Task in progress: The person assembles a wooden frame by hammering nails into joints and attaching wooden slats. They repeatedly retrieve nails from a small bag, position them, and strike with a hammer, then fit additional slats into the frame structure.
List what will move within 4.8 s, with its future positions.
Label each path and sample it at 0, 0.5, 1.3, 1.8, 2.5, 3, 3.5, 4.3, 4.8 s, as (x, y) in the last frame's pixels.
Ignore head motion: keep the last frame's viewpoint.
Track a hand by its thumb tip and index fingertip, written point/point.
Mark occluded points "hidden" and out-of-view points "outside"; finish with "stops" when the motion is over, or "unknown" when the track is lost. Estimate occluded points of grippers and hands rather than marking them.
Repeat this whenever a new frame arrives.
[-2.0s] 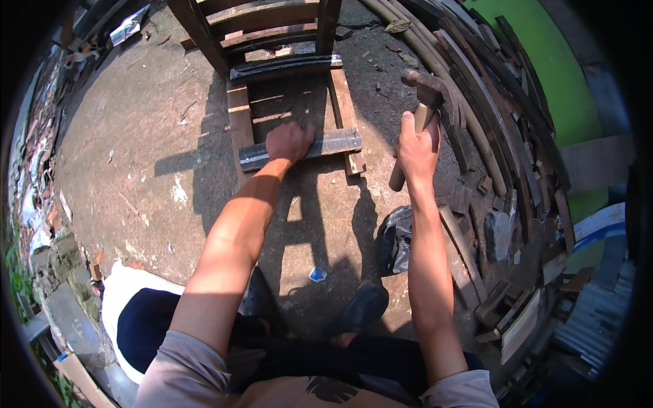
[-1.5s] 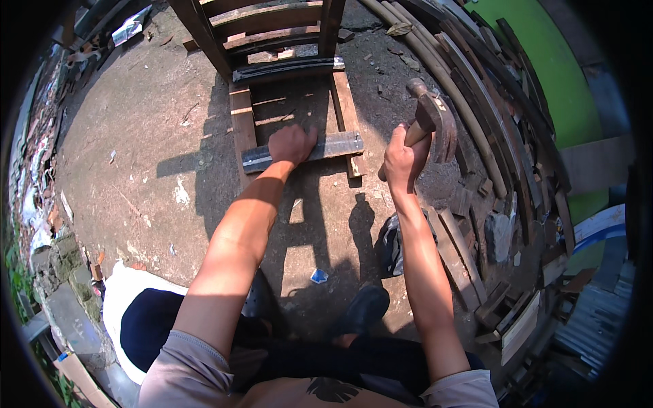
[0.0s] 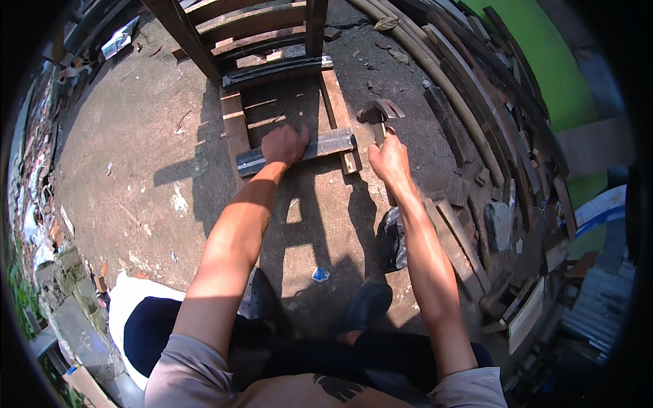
claw hammer with wooden handle: (381, 124) (384, 142) (436, 203) (438, 222) (435, 231) (433, 235) (429, 234) (461, 208) (386, 183)
small metal nail: hidden hidden hidden hidden hidden hidden hidden (387, 199) (240, 130)
left hand: (308, 128)/(292, 141) (309, 127)/(295, 141) (325, 130)/(312, 116) (355, 167)/(345, 148) (385, 220)/(389, 209) (387, 216)/(386, 208) (385, 210)/(384, 205) (382, 205)/(385, 205) (248, 139)/(244, 131)
right hand: (377, 147)/(381, 144) (373, 153)/(377, 148) (445, 218)/(445, 209) (446, 237)/(445, 229) (444, 247)/(441, 237) (439, 249)/(438, 238) (436, 245)/(435, 240) (466, 223)/(464, 217) (401, 192)/(401, 188)

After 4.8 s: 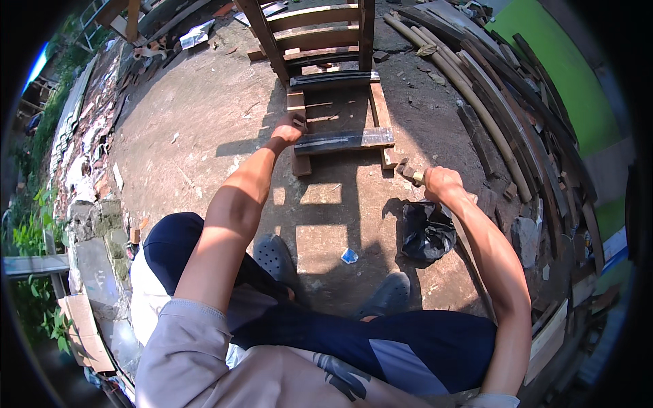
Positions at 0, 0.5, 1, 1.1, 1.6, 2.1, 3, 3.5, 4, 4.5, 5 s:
claw hammer with wooden handle: (418, 178) (361, 199) (356, 198) (357, 196) (346, 154) (316, 132) (318, 132) (315, 134) (318, 132) (317, 121) (315, 132)
small metal nail: (301, 122) (300, 133) (299, 133) (297, 134) (297, 137) (290, 138) (295, 138) stops
left hand: (307, 129)/(304, 124) (311, 134)/(309, 133) (305, 135)/(304, 133) (304, 136)/(302, 133) (306, 137)/(305, 133) (308, 139)/(307, 134) stops
right hand: (431, 186)/(432, 185) (376, 210)/(375, 206) (370, 206)/(370, 203) (369, 204)/(371, 200) (353, 171)/(361, 166) (318, 146)/(328, 137) (320, 146)/(327, 134) (318, 148)/(325, 134) (319, 148)/(326, 134) (315, 142)/(322, 126) (321, 148)/(327, 140)

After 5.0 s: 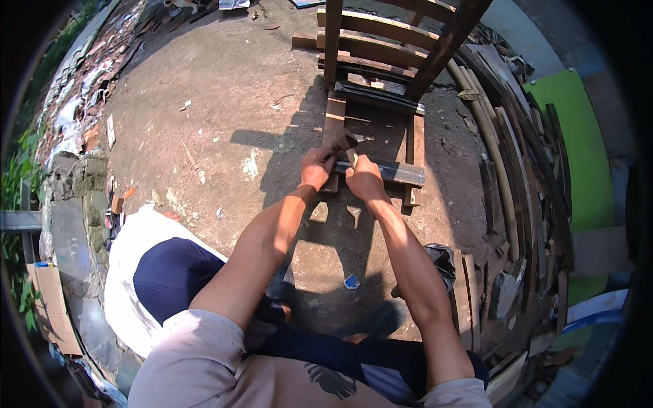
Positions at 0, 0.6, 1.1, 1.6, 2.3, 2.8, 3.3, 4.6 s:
claw hammer with wooden handle: (350, 150) (361, 128) (357, 150) (356, 160) (365, 144) (367, 150) (354, 163) (358, 149)
left hand: (338, 156)/(334, 150) (322, 182)/(313, 186) (322, 183)/(319, 182) (321, 184)/(318, 183) (322, 184)/(320, 183) (323, 184)/(320, 184) (324, 186)/(320, 190) (323, 185)/(320, 177)
right hand: (352, 169)/(359, 161) (353, 147)/(363, 133) (350, 169)/(359, 160) (351, 169)/(358, 159) (350, 162)/(355, 154) (352, 158)/(359, 149) (355, 166)/(361, 162) (357, 168)/(362, 166)

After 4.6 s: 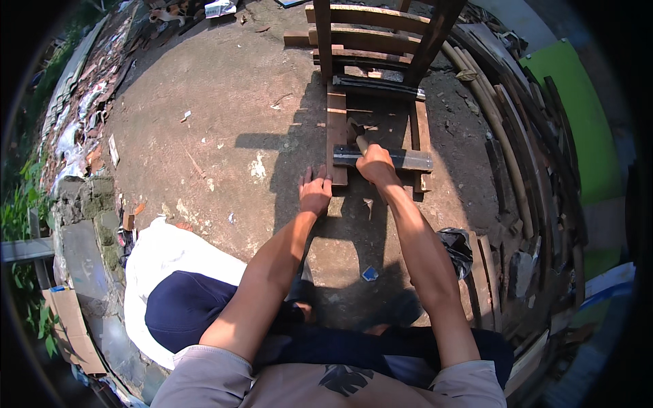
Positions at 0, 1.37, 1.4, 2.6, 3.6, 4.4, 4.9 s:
claw hammer with wooden handle: (361, 140) (356, 156) (355, 151) (404, 234) (411, 245) (455, 275) (449, 273)
left hand: (330, 179)/(326, 172) (330, 181)/(326, 178) (329, 181)/(325, 178) (391, 175)/(378, 149) (415, 185)/(415, 156) (435, 250)/(439, 244) (440, 253)/(442, 246)
right hand: (363, 159)/(367, 156) (358, 174)/(364, 165) (358, 172)/(363, 164) (412, 249)/(412, 240) (413, 255)/(420, 246) (450, 271)/(450, 273) (441, 272)/(444, 273)

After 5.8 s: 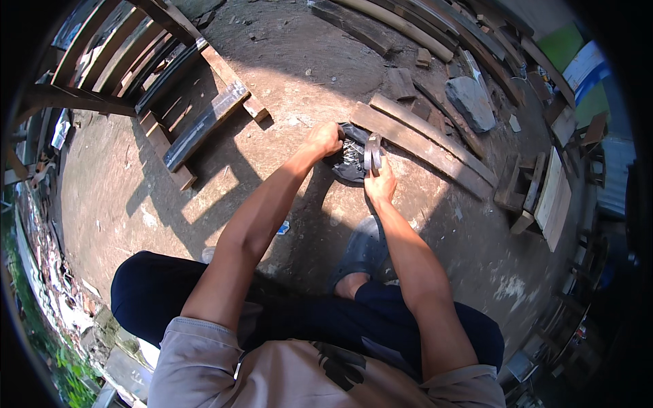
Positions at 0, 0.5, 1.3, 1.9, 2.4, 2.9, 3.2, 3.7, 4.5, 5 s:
claw hammer with wooden handle: (372, 159) (367, 158) (380, 123) (260, 150) (271, 159) (270, 160) (266, 159) (183, 143) (180, 149) (180, 149)
small metal nail: hidden hidden (299, 104) (154, 160) (166, 164) (167, 164) (169, 165) stops
left hand: (336, 142)/(340, 138) (335, 143)/(334, 143) (312, 108)/(315, 109) (162, 153)/(163, 151) (176, 158)/(176, 157) (177, 156)/(175, 157) (179, 157)/(176, 157) (183, 157)/(180, 155) stops
right hand: (370, 167)/(376, 161) (367, 168)/(374, 161) (360, 124)/(376, 119) (253, 162)/(260, 149) (265, 172)/(269, 162) (262, 173)/(272, 167) (258, 173)/(270, 166) (183, 160)/(189, 143) stops

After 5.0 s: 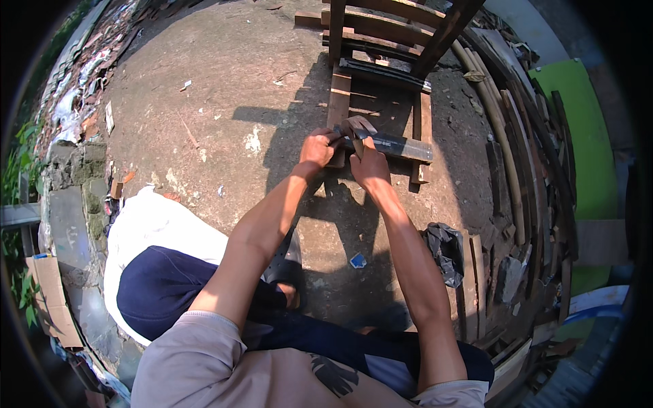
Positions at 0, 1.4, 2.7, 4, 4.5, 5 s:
claw hammer with wooden handle: (358, 138) (374, 129) (378, 105) (368, 103) (359, 108) (316, 110)
left hand: (340, 142)/(339, 135) (327, 158)/(324, 157) (325, 156)/(322, 143) (344, 173)/(320, 136) stops
right hand: (356, 151)/(367, 142) (360, 140)/(366, 136) (367, 126)/(378, 115) (368, 120)/(369, 117) (370, 124)/(365, 118) (341, 114)/(334, 108)

